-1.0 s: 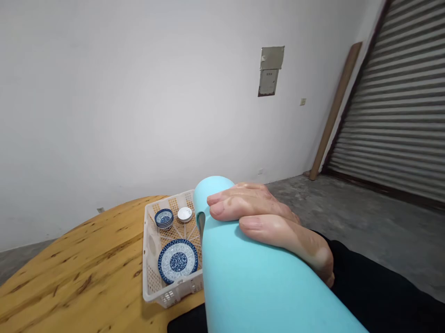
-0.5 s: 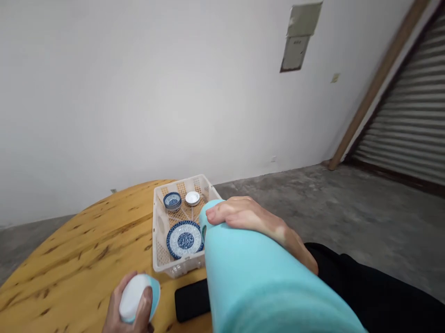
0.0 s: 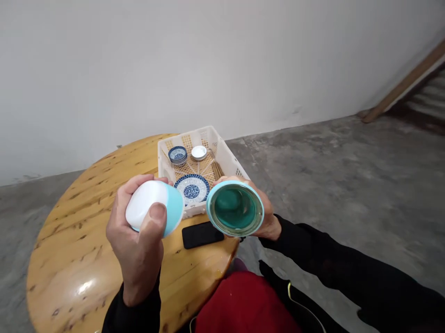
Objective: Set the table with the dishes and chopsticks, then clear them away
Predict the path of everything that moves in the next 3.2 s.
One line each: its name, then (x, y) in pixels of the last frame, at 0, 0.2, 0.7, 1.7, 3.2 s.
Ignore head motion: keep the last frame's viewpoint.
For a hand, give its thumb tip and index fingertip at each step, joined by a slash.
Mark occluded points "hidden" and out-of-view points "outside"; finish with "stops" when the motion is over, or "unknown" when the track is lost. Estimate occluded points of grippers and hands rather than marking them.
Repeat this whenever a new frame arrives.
turquoise bottle: (235, 208) (242, 211) (251, 200) (263, 228) (239, 226)
white and turquoise bottle lid: (154, 207) (189, 191) (250, 171) (258, 171) (252, 188)
left hand: (159, 201)/(154, 181) (196, 183)/(189, 164) (275, 170)/(251, 155) (273, 172)/(258, 152) (189, 284)/(191, 272)
right hand: (215, 231)/(221, 188) (225, 226)/(232, 189) (232, 210)/(242, 183) (252, 237)/(240, 210) (229, 230)/(234, 212)

